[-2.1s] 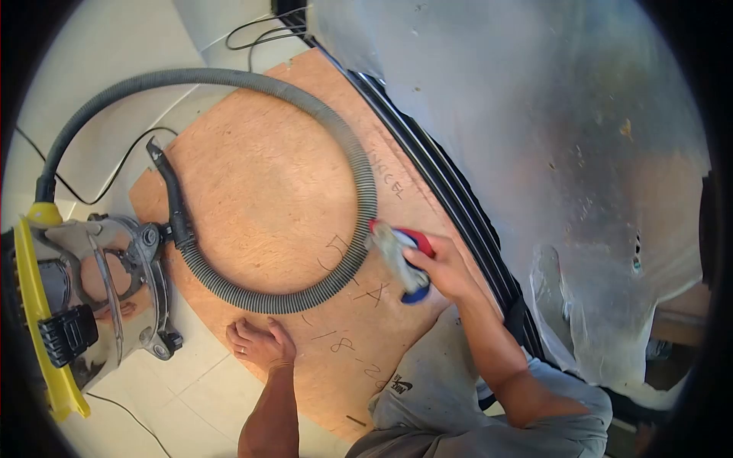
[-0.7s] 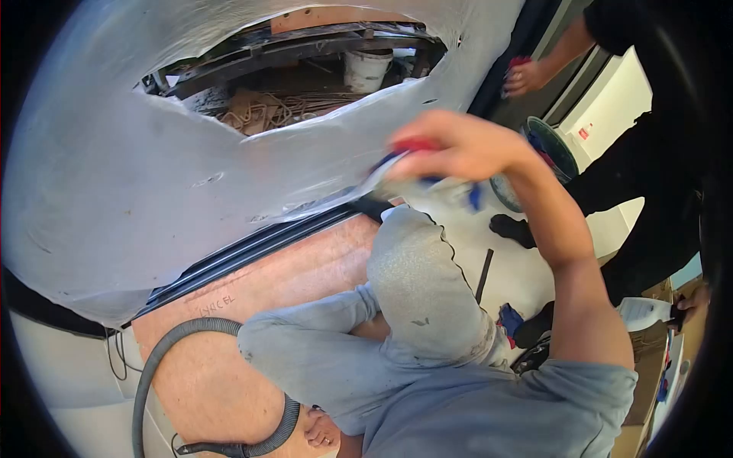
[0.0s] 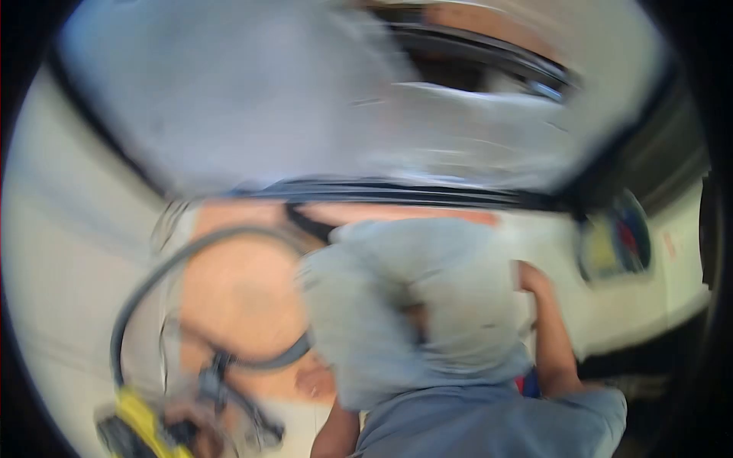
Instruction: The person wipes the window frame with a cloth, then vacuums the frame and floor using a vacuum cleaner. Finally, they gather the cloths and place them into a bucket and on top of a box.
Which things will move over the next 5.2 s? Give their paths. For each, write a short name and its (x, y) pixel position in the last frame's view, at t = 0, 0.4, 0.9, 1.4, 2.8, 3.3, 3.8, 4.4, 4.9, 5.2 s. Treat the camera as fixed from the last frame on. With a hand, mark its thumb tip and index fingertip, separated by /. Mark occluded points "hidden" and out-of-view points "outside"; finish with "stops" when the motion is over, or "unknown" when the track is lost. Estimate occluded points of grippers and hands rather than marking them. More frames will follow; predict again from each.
gray ribbed vacuum hose with black nozzle: (258, 231) (258, 231) (258, 231) (207, 237) (232, 220) (225, 223) stops
left hand: (329, 353)/(308, 360) (317, 358)/(301, 373) (309, 367)/(301, 373) (251, 345)/(254, 354) (74, 376)/(69, 396) (102, 410)/(105, 439) (102, 413)/(101, 442) (104, 414)/(99, 438) (101, 417)/(98, 443) (102, 419)/(99, 447)
right hand: (502, 283)/(505, 278) (309, 191)/(318, 183) (347, 250)/(336, 236) (363, 212)/(363, 213) (302, 180)/(311, 189) (278, 184)/(287, 192) (273, 191)/(284, 201) (250, 187)/(260, 194) stops

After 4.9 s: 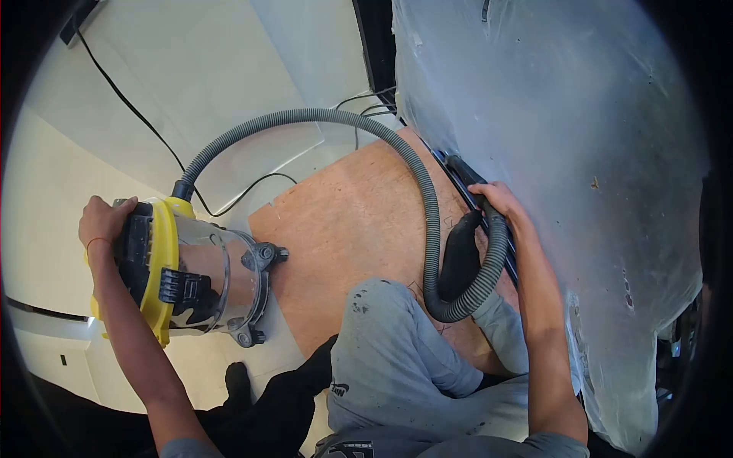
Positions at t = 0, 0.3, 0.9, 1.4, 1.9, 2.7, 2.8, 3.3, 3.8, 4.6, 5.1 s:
gray ribbed vacuum hose with black nozzle: (412, 158) (409, 159) (413, 167) (412, 164) (409, 160) (407, 159) (405, 158) (402, 153) stops
left hand: (131, 202)/(105, 212) (130, 202)/(103, 214) (129, 201)/(103, 217) (126, 203)/(102, 219) (128, 203)/(105, 221) (130, 205)/(108, 224) (131, 205)/(109, 226) (115, 221)/(93, 224) (94, 242)/(100, 217) (120, 222)/(96, 232) (116, 239)/(101, 233)
right hand: (471, 187)/(475, 198) (467, 180)/(473, 191) (493, 182)/(490, 199) (487, 184)/(485, 199) (460, 147)/(460, 162) (434, 121)/(434, 134) (435, 116)/(435, 129) (448, 113)/(453, 127) (430, 118)/(437, 131) (403, 100)/(408, 106) (420, 102)/(424, 118)

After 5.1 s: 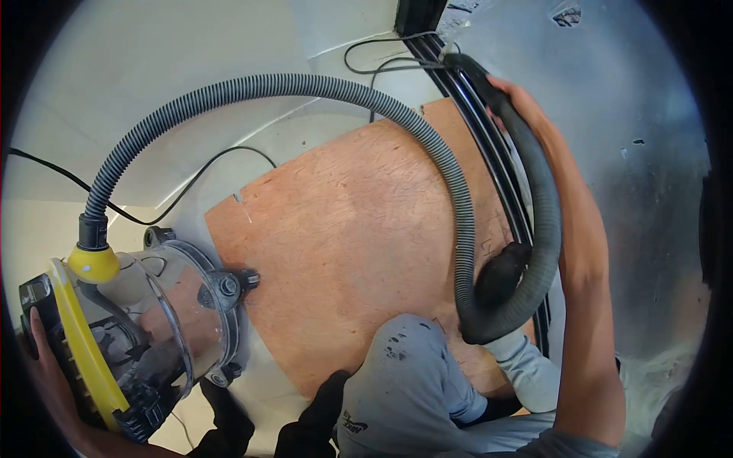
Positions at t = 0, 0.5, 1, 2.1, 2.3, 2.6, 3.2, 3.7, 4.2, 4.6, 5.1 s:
gray ribbed vacuum hose with black nozzle: (426, 135) (435, 151) (459, 173) (492, 201) (491, 203) (488, 198) (530, 273) (597, 356) (603, 357) (506, 256) (479, 210)
torn translucent plastic sheet: (624, 160) (624, 160) (624, 160) (624, 160) (624, 160) (624, 160) (624, 160) (666, 222) hidden hidden hidden
right hand: (486, 78)/(486, 102) (496, 119)/(491, 131) (589, 214)/(575, 216) (590, 225)/(573, 225) (590, 227)/(575, 229) (593, 230)/(578, 236) (628, 293)/(609, 289) (627, 407)/(631, 363) (623, 419)/(633, 354) (578, 321)/(540, 290) (558, 456)/(557, 442)

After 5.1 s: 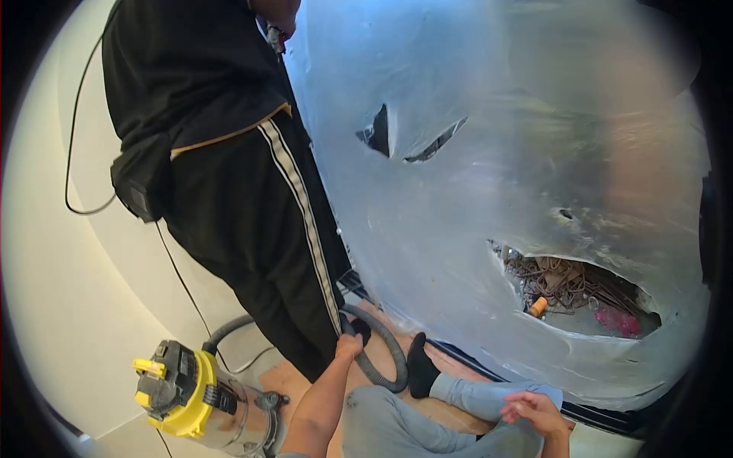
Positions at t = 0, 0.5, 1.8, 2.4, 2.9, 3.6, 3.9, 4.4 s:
gray ribbed vacuum hose with black nozzle: (384, 332) (400, 345) (385, 322) stops
torn translucent plastic sheet: (481, 183) (481, 183) (457, 275) (477, 261) (485, 264) (454, 258) (586, 328) (586, 328)
left hand: (360, 335)/(350, 340) (438, 371)/(428, 376) (432, 279)/(440, 281) (455, 265)/(456, 270) (436, 339)/(435, 338) (422, 347)/(419, 346) (421, 351)/(420, 347) (401, 342)/(399, 340)
right hand: (514, 408)/(506, 401) (529, 432)/(527, 420) (573, 451)/(579, 442) (558, 393)/(564, 380) (584, 349)/(593, 334) (562, 365)/(569, 361) (588, 447)/(594, 444) unknown

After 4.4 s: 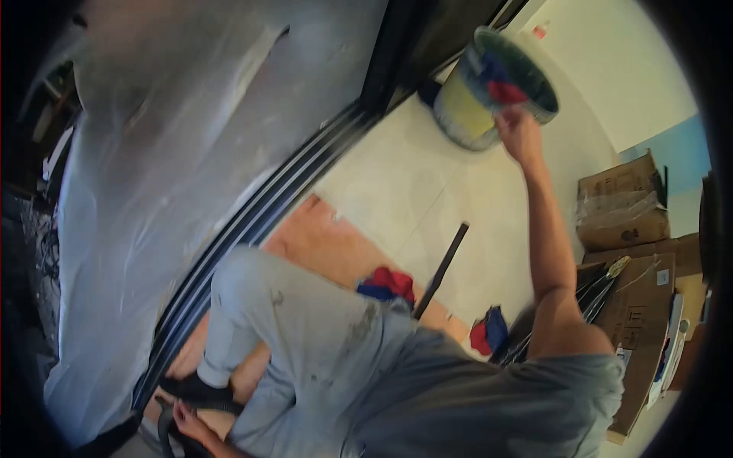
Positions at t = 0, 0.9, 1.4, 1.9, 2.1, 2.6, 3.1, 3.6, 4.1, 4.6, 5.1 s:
torn translucent plastic sheet: (183, 160) (183, 160) (183, 160) (74, 339) (99, 399) stops
red, navy and dark gray cloth: (503, 88) (499, 82) (427, 83) (178, 384) (142, 375) (155, 360) (133, 406) (136, 384) (144, 392) (118, 398) (132, 378)
left hand: (180, 401)/(177, 399) (187, 396)/(187, 394) (136, 401)/(146, 391) (100, 380)/(103, 370) (149, 417)/(157, 417) (171, 394)/(182, 397) (176, 397)/(183, 399) (165, 394)/(178, 397) (171, 392)/(181, 395) (165, 390)/(176, 393) (164, 389)/(176, 391)
right hand: (491, 126)/(496, 122) (489, 81)/(502, 66) (454, 80)/(448, 52) (173, 402)/(166, 396) (138, 383)/(132, 379) (153, 363)/(147, 365) (132, 402)/(132, 399) (130, 389)/(131, 388) (141, 391)/(140, 392) (110, 399)/(114, 400) (132, 388)/(126, 383)

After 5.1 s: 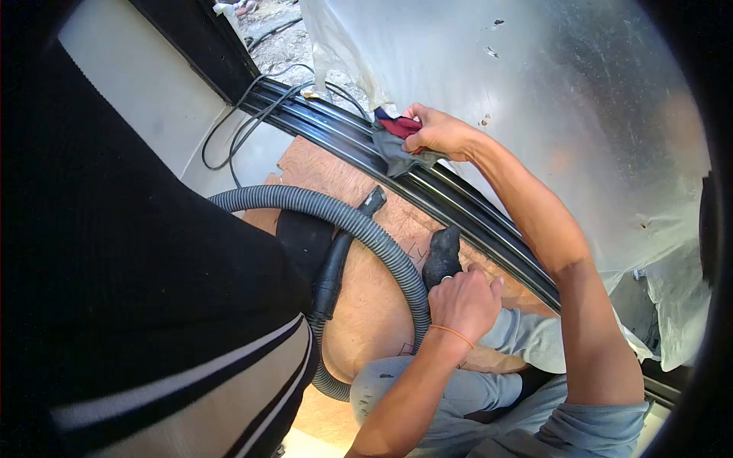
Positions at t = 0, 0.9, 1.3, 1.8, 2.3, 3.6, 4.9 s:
red, navy and dark gray cloth: (401, 140) (399, 161) (327, 130) (395, 150) (353, 137) (279, 102) (623, 441)
left hand: (498, 280)/(473, 284) (501, 281)/(475, 287) (495, 287)/(476, 289) (500, 279)/(473, 283) (497, 280)/(473, 282) (490, 281)/(474, 285) (493, 306)/(482, 297)
right hand: (404, 148)/(394, 127) (426, 182)/(416, 161) (344, 131)/(341, 129) (419, 159)/(413, 142) (373, 137)/(364, 126) (284, 100)/(284, 105) (621, 441)/(625, 447)

